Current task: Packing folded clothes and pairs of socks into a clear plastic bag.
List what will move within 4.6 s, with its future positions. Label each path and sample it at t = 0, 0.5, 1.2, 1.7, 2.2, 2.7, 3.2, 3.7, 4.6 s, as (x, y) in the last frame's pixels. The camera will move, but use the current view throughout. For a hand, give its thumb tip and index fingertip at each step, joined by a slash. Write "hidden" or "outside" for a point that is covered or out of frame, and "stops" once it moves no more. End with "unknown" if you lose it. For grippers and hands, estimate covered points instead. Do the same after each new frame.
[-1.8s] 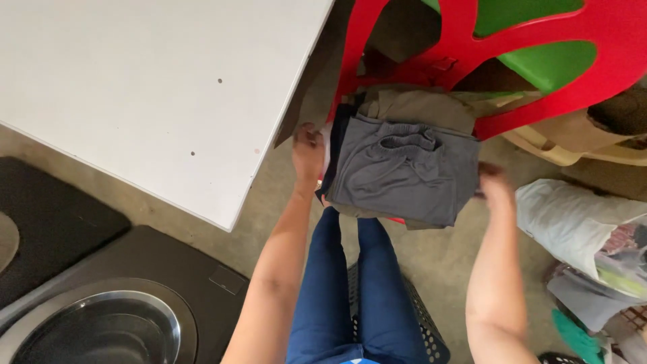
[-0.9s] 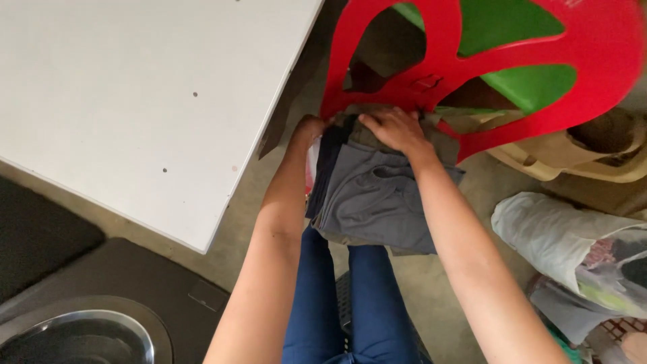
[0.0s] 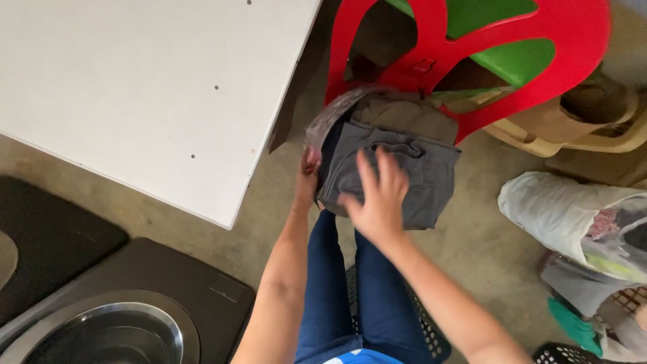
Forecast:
clear plastic bag: (326, 123) (323, 137) (328, 148) (312, 179) (321, 192) (359, 185) (363, 185) (359, 189) (367, 197)
stack of folded gray and olive shorts: (392, 162) (400, 146) (398, 151) (386, 161) (378, 160) (387, 156) (388, 192) stops
left hand: (318, 163)/(310, 148) (312, 157)/(313, 158) (340, 191)/(323, 182) (348, 208)/(347, 207) (378, 222)/(378, 220) (406, 225)/(409, 229) (435, 140)/(442, 103) (419, 163)/(408, 135) (421, 159)/(403, 116)
right hand: (341, 192)/(362, 150) (362, 188)/(350, 154) (375, 201)/(370, 173) (423, 193)/(413, 184) (414, 190)/(403, 190) (408, 189)/(423, 181) (425, 169)/(416, 168) (424, 166)/(421, 174) (427, 147)/(424, 148)

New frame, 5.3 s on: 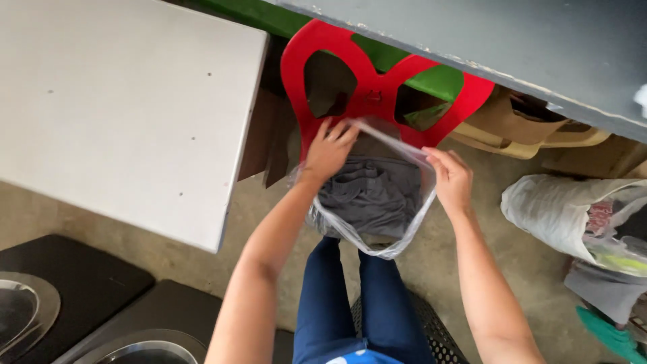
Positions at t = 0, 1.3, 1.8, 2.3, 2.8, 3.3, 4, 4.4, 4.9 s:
clear plastic bag: (369, 190) (356, 206) (370, 199) (370, 208) (377, 202) (379, 196) (377, 215) (365, 228) (379, 195)
stack of folded gray and olive shorts: (371, 192) (371, 192) (371, 192) (371, 192) (371, 192) (373, 194) (362, 228) (354, 228) (373, 194)
left hand: (352, 150)/(353, 132) (298, 215)/(277, 187) (339, 181)/(350, 161) (341, 198)/(348, 170) (304, 194)/(306, 185) (307, 195)/(316, 192) (309, 181)/(304, 174) (278, 193)/(276, 190) (273, 179)/(289, 177)
right hand: (433, 156)/(430, 148) (345, 161)/(337, 141) (406, 209)/(411, 186) (382, 209)/(385, 185) (425, 219)/(482, 203) (454, 198)/(455, 180) (476, 218)/(475, 218) (463, 242)/(481, 245) (488, 200)/(482, 193)

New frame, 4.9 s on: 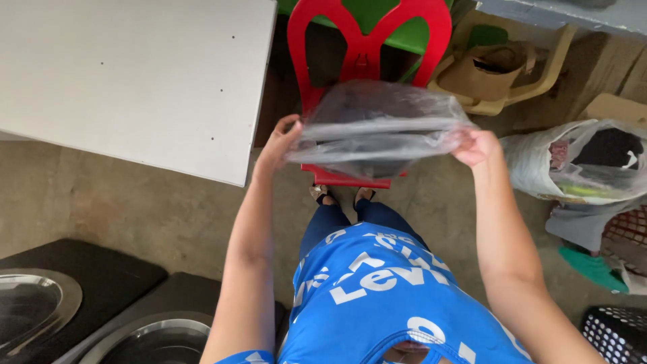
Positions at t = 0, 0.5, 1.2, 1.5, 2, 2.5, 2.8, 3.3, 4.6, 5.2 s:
clear plastic bag: (374, 131) (364, 136) (359, 137) (365, 132) (377, 137) (347, 153) (369, 133) (374, 141) (378, 146) (395, 182)
stack of folded gray and olive shorts: (369, 129) (356, 143) stops
left hand: (285, 116)/(298, 119) (274, 122)/(291, 127) (259, 118)/(271, 127) (317, 115)/(304, 103) (393, 155)/(405, 148) (390, 140)/(391, 125) (390, 146)/(392, 134) (385, 179)/(395, 173) (357, 126)/(357, 117) (426, 81)/(419, 87)
right hand: (465, 131)/(459, 127) (446, 138)/(443, 134) (435, 140)/(434, 140) (441, 125)/(428, 126) (446, 132)/(437, 131) (396, 163)/(388, 164) (426, 152)/(428, 153) (418, 176)/(422, 167) (423, 167)/(429, 162) (469, 102)/(482, 87)

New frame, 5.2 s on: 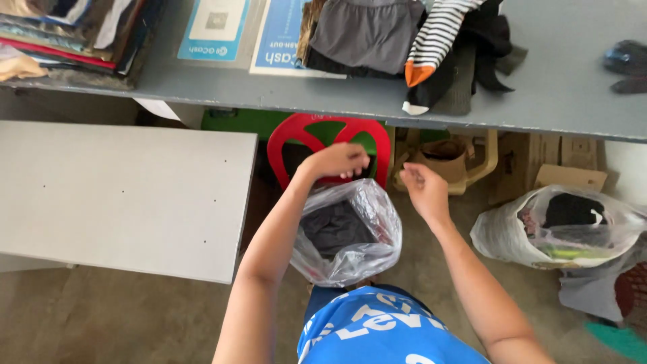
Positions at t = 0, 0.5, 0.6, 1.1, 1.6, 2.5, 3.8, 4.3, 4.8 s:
clear plastic bag: (344, 233) (344, 233) (344, 233) (344, 233) (344, 233) (344, 233) (344, 233) (344, 233) (333, 214)
folded underwear stack with gray top: (362, 35) (362, 35) (362, 35) (358, 37) (367, 51) (372, 43) (383, 48) (366, 78) (330, 171)
left hand: (364, 163)/(362, 169) (376, 90)/(377, 86) (368, 76)/(368, 69) (328, 40)/(292, 50) (344, 21)/(315, 18) (378, 6)/outside (364, 26)/(357, 14) (311, 62)/(314, 52) (298, 201)/(290, 194)
right hand: (400, 174)/(408, 163) (386, 95)/(385, 87) (384, 83)/(385, 70) (408, 59)/(417, 37) (395, 96)/(395, 93) (401, 56)/(376, 69) (388, 41)/(383, 40) (417, 49)/(407, 44) (342, 185)/(343, 170)

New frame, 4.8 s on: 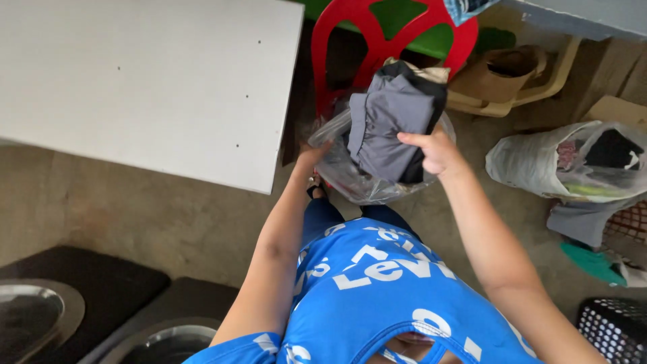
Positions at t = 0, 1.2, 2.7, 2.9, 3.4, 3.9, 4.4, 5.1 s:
clear plastic bag: (369, 162) (352, 119) (384, 163) (384, 163) (384, 163) (384, 163) (353, 123) (414, 133)
folded underwear stack with gray top: (396, 123) (350, 139) (374, 126) stops
folded striped and plaid boxers: (470, 8) (470, 8) outside outside (418, 119) (388, 146) (347, 151) (415, 142)
left hand: (328, 138)/(318, 128) (310, 99)/(320, 112) outside outside (371, 113)/(378, 107) (367, 158)/(353, 124) (354, 154)/(329, 127) (404, 132)/(394, 120)
right hand: (400, 138)/(400, 117) (355, 139)/(351, 131) outside outside (437, 121)/(432, 93) (405, 151)/(404, 120) (396, 134)/(427, 127) (464, 164)/(461, 159)

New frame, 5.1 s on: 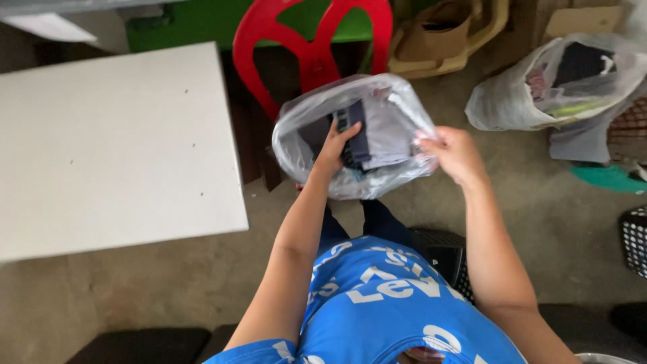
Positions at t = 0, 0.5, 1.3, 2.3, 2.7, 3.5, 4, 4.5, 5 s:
clear plastic bag: (354, 136) (341, 152) (343, 166) (317, 149) (317, 149) (317, 149) (317, 149) (317, 149) (349, 113)
folded striped and plaid boxers: (374, 133) (363, 152) (360, 157) (347, 155) stops
bunch of dark and striped socks: outside outside outside outside outside (154, 103) (142, 144) (143, 130) (143, 130)
folded black sock: hidden hidden hidden hidden outside (195, 85) (205, 117) (344, 110) (367, 122)
left hand: (359, 128)/(349, 117) (356, 149)/(341, 128) (345, 140)/(347, 140) outside outside (188, 148)/(178, 131) (163, 159)/(103, 149) (307, 133)/(288, 114) (307, 117)/(295, 85)
right hand: (422, 142)/(420, 138) (413, 146)/(409, 144) (406, 147)/(406, 135) outside outside (197, 106)/(193, 91) (201, 113)/(202, 111) (342, 102)/(340, 104) (365, 110)/(371, 105)

